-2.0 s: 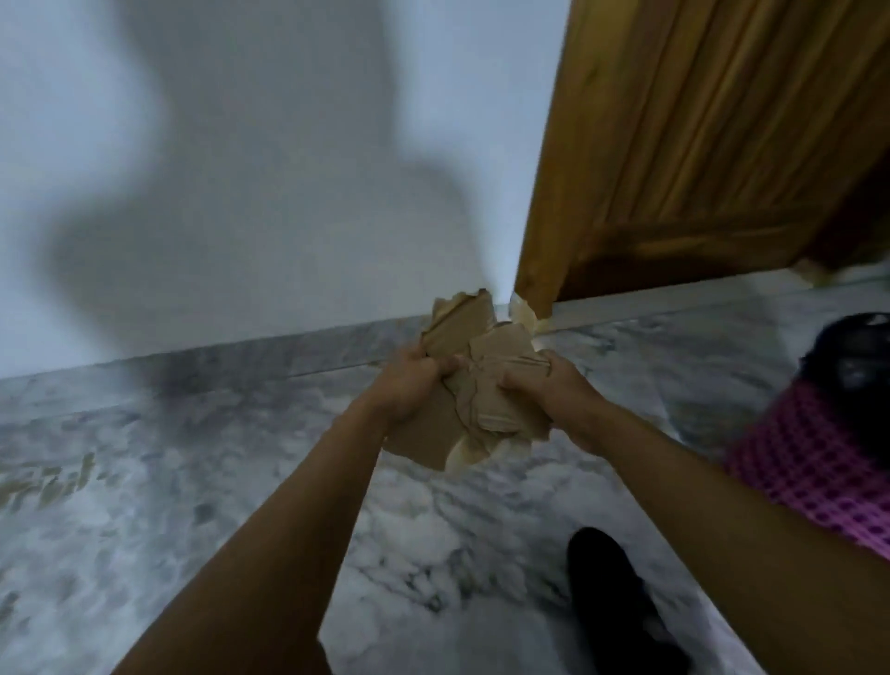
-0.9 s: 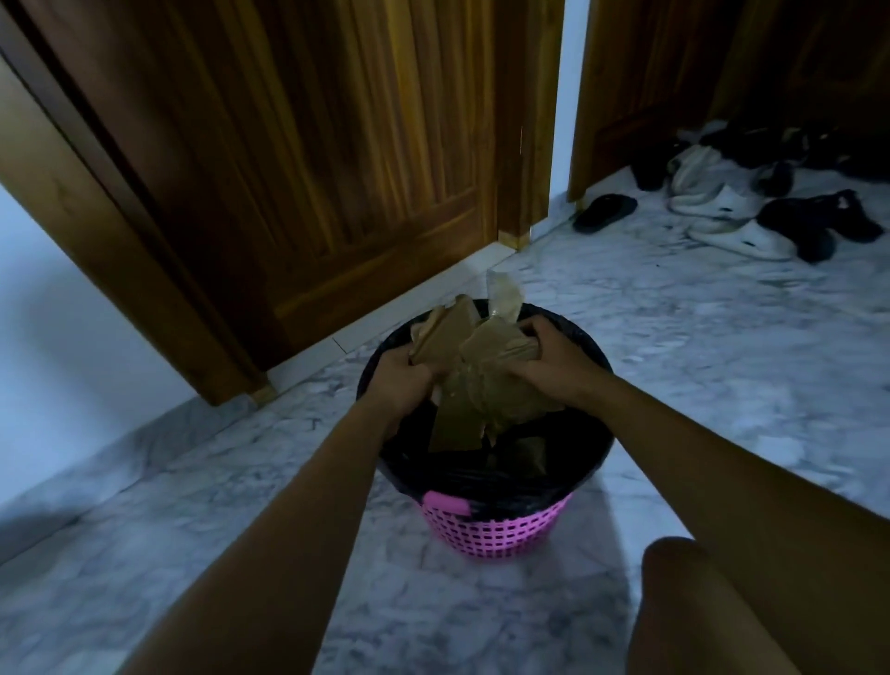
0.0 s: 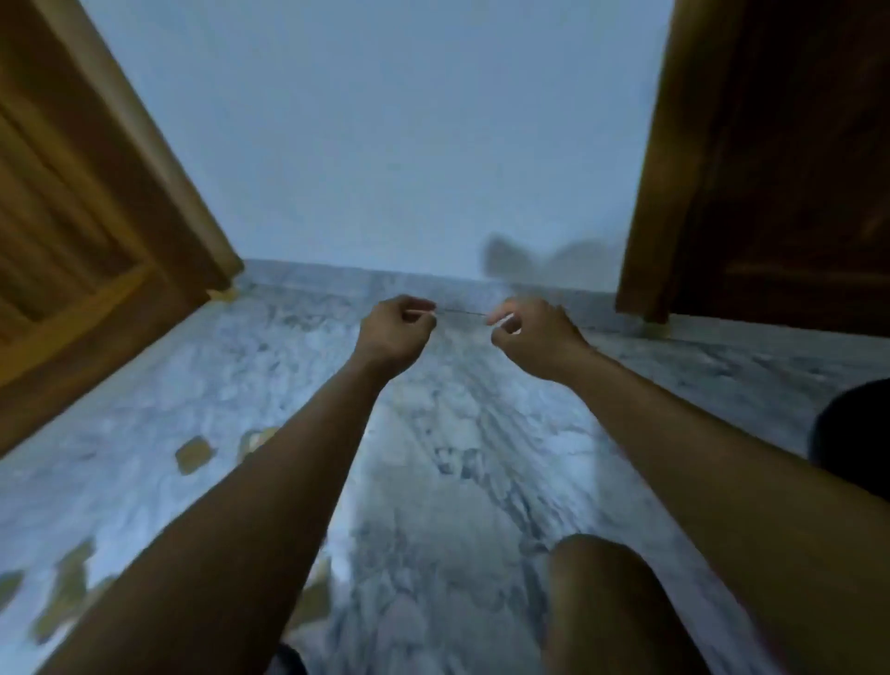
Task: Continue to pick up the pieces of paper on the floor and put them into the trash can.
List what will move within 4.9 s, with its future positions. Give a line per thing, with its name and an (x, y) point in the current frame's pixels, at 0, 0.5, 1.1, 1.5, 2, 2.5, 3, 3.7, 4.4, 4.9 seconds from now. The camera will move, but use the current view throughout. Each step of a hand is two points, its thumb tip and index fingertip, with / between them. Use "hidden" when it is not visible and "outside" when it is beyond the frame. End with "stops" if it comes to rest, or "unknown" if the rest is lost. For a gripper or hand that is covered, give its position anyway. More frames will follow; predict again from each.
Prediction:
cardboard scraps with long taped strip: hidden (258, 591) (258, 591) (254, 589) (280, 588) (232, 617) (261, 624) (250, 606) (282, 622) (302, 564)
handful of corrugated cardboard scraps: hidden outside outside outside outside outside outside outside (231, 586) (227, 569)
left hand: (431, 316)/(435, 308) (41, 465)/(47, 452) (6, 509)/(15, 502) (162, 631)/(144, 632) (207, 670)/outside outside outside outside (225, 597)/(211, 584) (222, 577)/(212, 567)
right hand: (496, 332)/(485, 330) (165, 458)/(171, 438) (131, 502)/(142, 474) (260, 570)/(287, 507) (288, 611)/(324, 535) (212, 616)/(231, 593) (251, 614)/(222, 594) (184, 615)/(196, 586) (285, 622)/(277, 569) (304, 564)/(305, 534)

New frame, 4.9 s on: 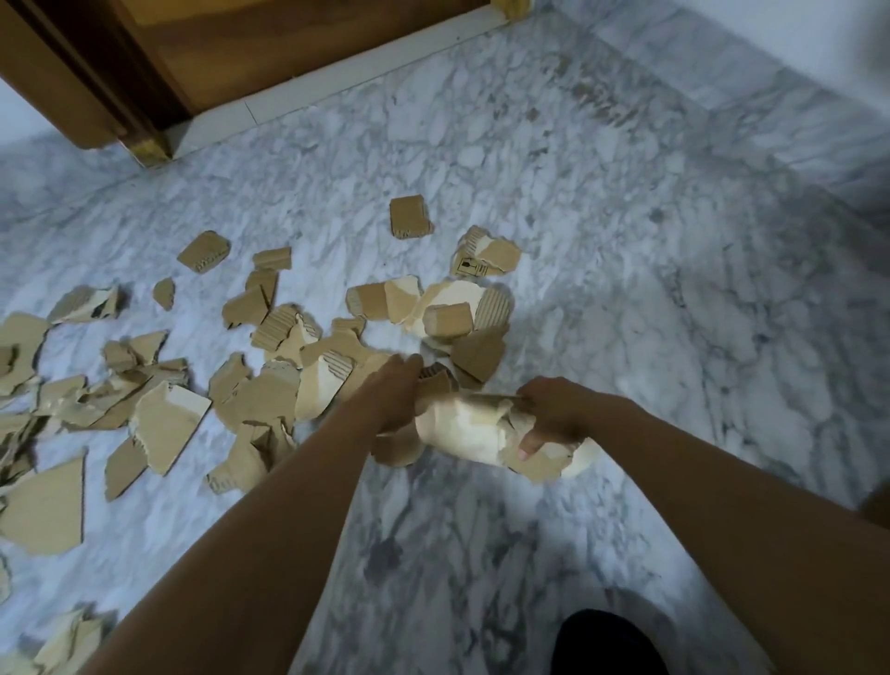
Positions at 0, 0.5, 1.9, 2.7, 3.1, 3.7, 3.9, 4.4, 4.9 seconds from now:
cardboard scraps with long taped strip: (494, 431) (468, 357) (481, 250) (488, 277) (561, 344) (553, 364) (548, 360) (521, 282) (399, 215)
handful of corrugated cardboard scraps: (424, 385) (413, 269) (370, 233) (385, 257) (461, 324) (469, 345) (464, 344) (385, 304) (397, 311)
left hand: (422, 397)/(414, 376) (412, 288)/(402, 279) (370, 242)/(369, 239) (386, 270)/(375, 267) (454, 332)/(456, 315) (461, 353)/(463, 316) (460, 355)/(467, 322) (379, 306)/(392, 287) (392, 306)/(386, 278)
right hand: (519, 461)/(522, 414) (500, 374)/(513, 350) (470, 263)/(496, 257) (471, 286)/(504, 278) (552, 351)/(576, 346) (548, 358)/(579, 345) (548, 367)/(574, 350) (496, 286)/(527, 277) (385, 224)/(422, 203)

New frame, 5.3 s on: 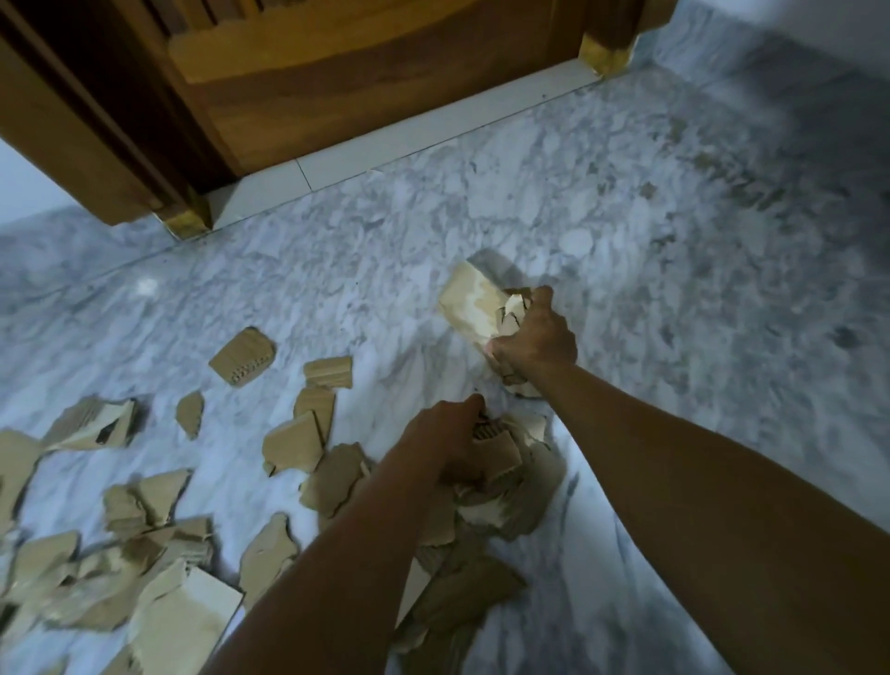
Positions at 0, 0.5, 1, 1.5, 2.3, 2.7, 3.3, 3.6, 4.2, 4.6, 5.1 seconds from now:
cardboard scraps with long taped strip: (489, 317) (631, 336) outside hidden hidden hidden hidden hidden hidden hidden hidden
handful of corrugated cardboard scraps: (508, 470) (501, 358) (878, 502) hidden hidden hidden hidden hidden hidden hidden hidden
left hand: (486, 469)/(481, 419) (508, 372)/(479, 337) outside unknown
right hand: (490, 344)/(534, 300) (622, 356)/(627, 346) outside unknown

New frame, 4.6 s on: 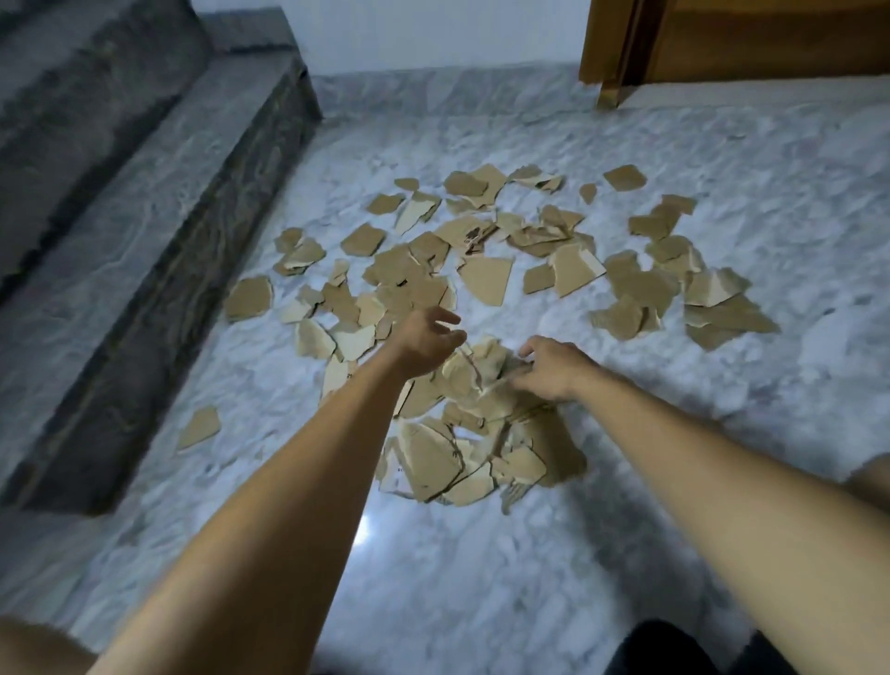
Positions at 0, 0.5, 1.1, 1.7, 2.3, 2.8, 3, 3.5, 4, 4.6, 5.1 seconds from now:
bunch of brown cardboard scraps: (535, 445) (522, 457) (521, 422) (456, 473) (442, 454) (385, 493) (385, 492) (463, 468) (499, 484) (511, 416) (474, 477)
cardboard scraps with dangling tape: (428, 459) (429, 460) (408, 429) (328, 451) (290, 463) (331, 463) (337, 458) (363, 459) (449, 471) (387, 398) (340, 410)
left hand: (464, 336)/(457, 324) (438, 463)/(386, 439) (410, 443)/(400, 423) (323, 465)/(323, 451) (281, 471)/(272, 459) (323, 478)/(310, 450) (325, 475)/(321, 439) (354, 473)/(356, 446) (446, 492)/(442, 460) (390, 416)/(382, 391) (344, 429)/(339, 400)
right hand: (503, 385)/(521, 360) (500, 467)/(555, 410) (512, 444)/(538, 418) (455, 505)/(465, 450) (439, 491)/(451, 450) (383, 521)/(384, 468) (386, 518)/(384, 471) (460, 500)/(460, 443) (503, 508)/(502, 455) (497, 441)/(516, 384) (482, 497)/(472, 445)

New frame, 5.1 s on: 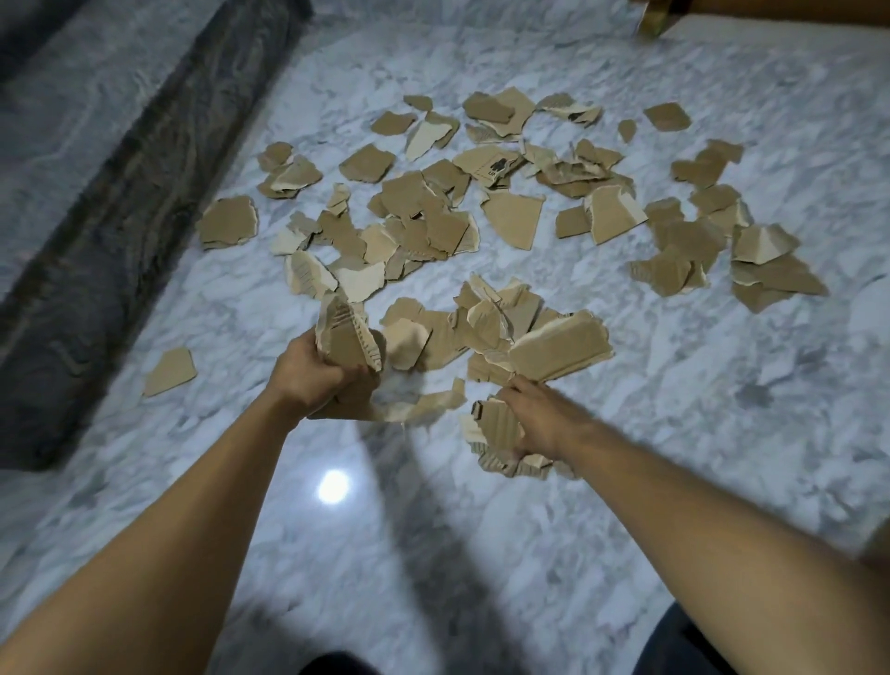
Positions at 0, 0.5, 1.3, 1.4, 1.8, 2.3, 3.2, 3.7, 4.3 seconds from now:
bunch of brown cardboard scraps: (501, 436) (502, 436) (575, 357) (565, 356) (550, 362) (567, 374) outside hidden hidden
cardboard scraps with dangling tape: (348, 355) (366, 355) (477, 458) (487, 460) (482, 452) (461, 413) (855, 195) hidden hidden
left hand: (362, 376)/(351, 341) (384, 372)/(372, 339) (476, 472)/(479, 443) (499, 477)/(495, 458) (493, 464)/(473, 438) (469, 430)/(457, 390) (889, 207)/(841, 246) unknown
right hand: (514, 458)/(502, 401) (513, 456)/(509, 409) (571, 383)/(587, 334) (568, 387)/(577, 330) (562, 385)/(556, 340) (569, 407)/(577, 352) outside unknown

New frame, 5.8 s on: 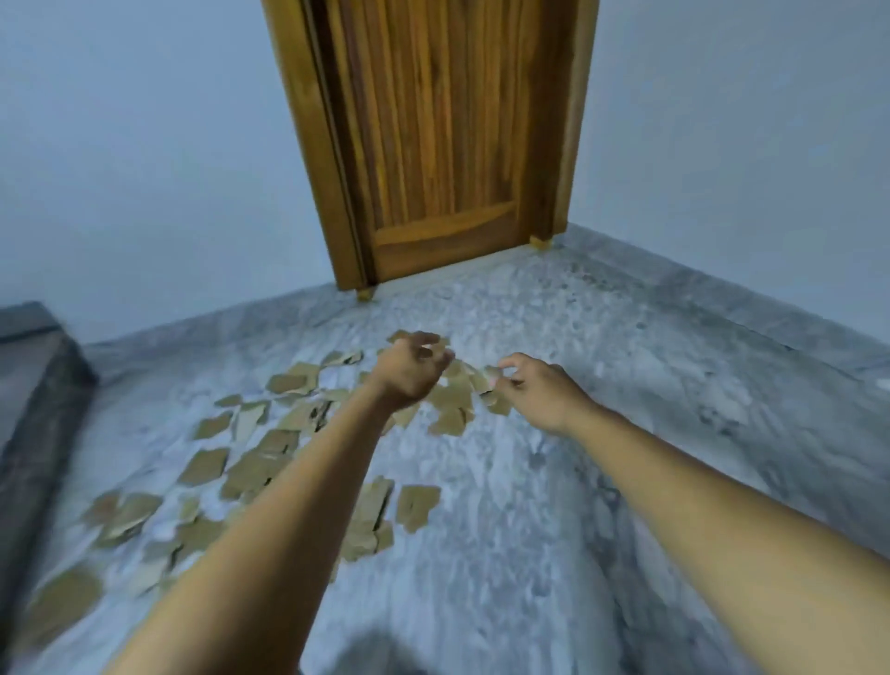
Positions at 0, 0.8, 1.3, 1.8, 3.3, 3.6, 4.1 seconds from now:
stack of flat cardboard pieces: (354, 517) (354, 517) (354, 517) (362, 508) (298, 569) (297, 562) (299, 559)
handful of brown cardboard pieces: (416, 505) (416, 505) (416, 505) (406, 510) (362, 527) (371, 527) (372, 524)
left hand: (454, 350)/(441, 341) (196, 447)/(174, 451) (294, 455)/(269, 458) (366, 502)/(338, 488) (297, 567)/(277, 560) (296, 558)/(277, 567) (304, 556)/(276, 575)
right hand: (490, 376)/(497, 363) (245, 456)/(249, 423) (351, 461)/(346, 432) (398, 505)/(419, 470) (352, 529)/(347, 490) (363, 521)/(368, 488) (365, 511)/(369, 486)

